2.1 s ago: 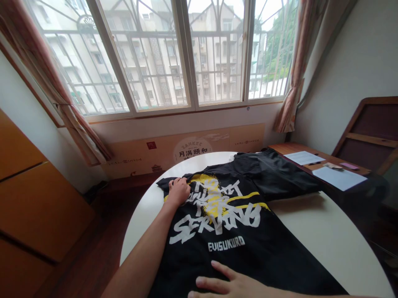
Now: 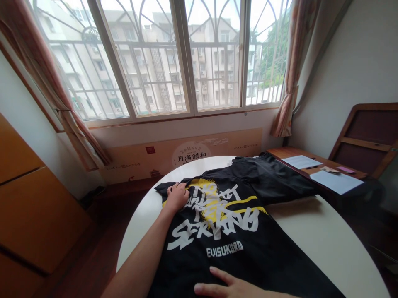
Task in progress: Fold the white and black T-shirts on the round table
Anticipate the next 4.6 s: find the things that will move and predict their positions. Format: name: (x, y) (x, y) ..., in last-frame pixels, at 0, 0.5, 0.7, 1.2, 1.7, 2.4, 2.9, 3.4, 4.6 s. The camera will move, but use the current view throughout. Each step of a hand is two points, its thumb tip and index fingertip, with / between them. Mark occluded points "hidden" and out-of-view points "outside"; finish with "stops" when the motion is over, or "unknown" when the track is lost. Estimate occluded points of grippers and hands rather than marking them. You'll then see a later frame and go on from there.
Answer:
left hand: (186, 190)/(187, 184) (189, 187)/(189, 179) (195, 178)/(192, 177) (197, 177)/(195, 175) (179, 177)/(174, 177) (165, 175)/(162, 173) (175, 178)/(175, 179) (160, 189)/(153, 185) (212, 173)/(211, 169)

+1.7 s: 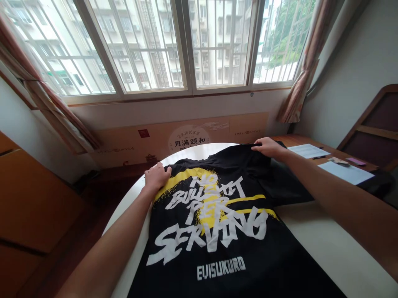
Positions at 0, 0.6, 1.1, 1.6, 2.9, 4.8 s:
black graphic T-shirt: (218, 236) (222, 227) (219, 233) (217, 235) (215, 233) (205, 229)
left hand: (170, 166)/(165, 166) (151, 165)/(149, 162) (163, 170)/(165, 169) (148, 181)/(139, 175) (210, 163)/(208, 158) (185, 162)/(183, 157)
right hand: (252, 148)/(252, 149) (220, 174)/(217, 167) (206, 212)/(200, 196) (213, 209)/(210, 190) (214, 207)/(211, 188) unknown

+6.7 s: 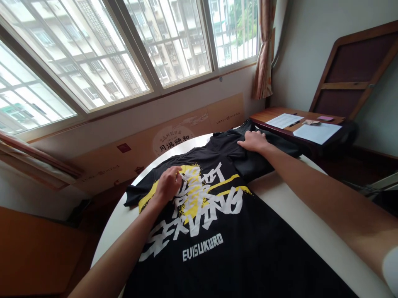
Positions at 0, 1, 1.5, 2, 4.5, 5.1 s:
black graphic T-shirt: (200, 225) (190, 230) (197, 229) (187, 238) (175, 267) (183, 248)
left hand: (179, 174)/(183, 171) (264, 292)/(277, 256) unknown
right hand: (238, 142)/(245, 138) (198, 131)/(199, 136) (158, 159)/(159, 163) (160, 170)/(160, 173) outside (267, 296)/(222, 277)

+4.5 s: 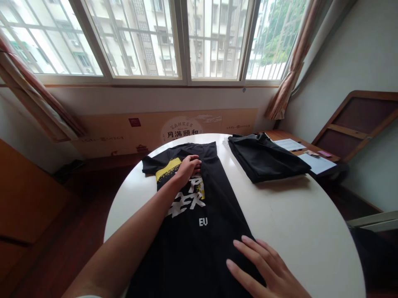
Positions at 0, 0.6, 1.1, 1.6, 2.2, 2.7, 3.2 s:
black graphic T-shirt: (196, 223) (199, 215) (201, 216) (199, 214) (196, 212) (204, 188) (205, 185)
left hand: (201, 162)/(200, 157) (197, 158)/(198, 157) (197, 159)/(198, 155) (193, 153)/(192, 147) (191, 152)/(191, 145) (216, 144)/(216, 141) (212, 140)/(210, 139)
right hand: (243, 295)/(228, 266) (277, 254)/(242, 235) (267, 272)/(247, 252) (242, 294)/(225, 271) (214, 206)/(208, 187) (220, 223)/(211, 191) (220, 213)/(211, 195)

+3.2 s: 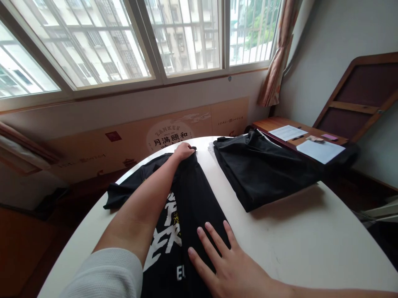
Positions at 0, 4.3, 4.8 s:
black graphic T-shirt: (185, 223) (198, 217) (204, 217)
left hand: (194, 151)/(192, 149) (204, 145)/(202, 142) (205, 142)/(205, 140)

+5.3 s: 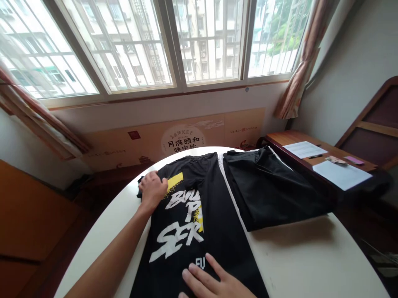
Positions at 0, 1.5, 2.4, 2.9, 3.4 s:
black graphic T-shirt: (196, 228) (192, 240) (200, 241) (202, 242) (205, 240)
left hand: (163, 178)/(157, 173) (194, 191)/(196, 175) (179, 194)/(179, 184) (176, 196)/(178, 185) (176, 194)/(176, 187)
right hand: outside/(176, 297) (203, 295)/(190, 281) (209, 260)/(202, 242) (196, 182)/(198, 177) (200, 168)/(204, 167)

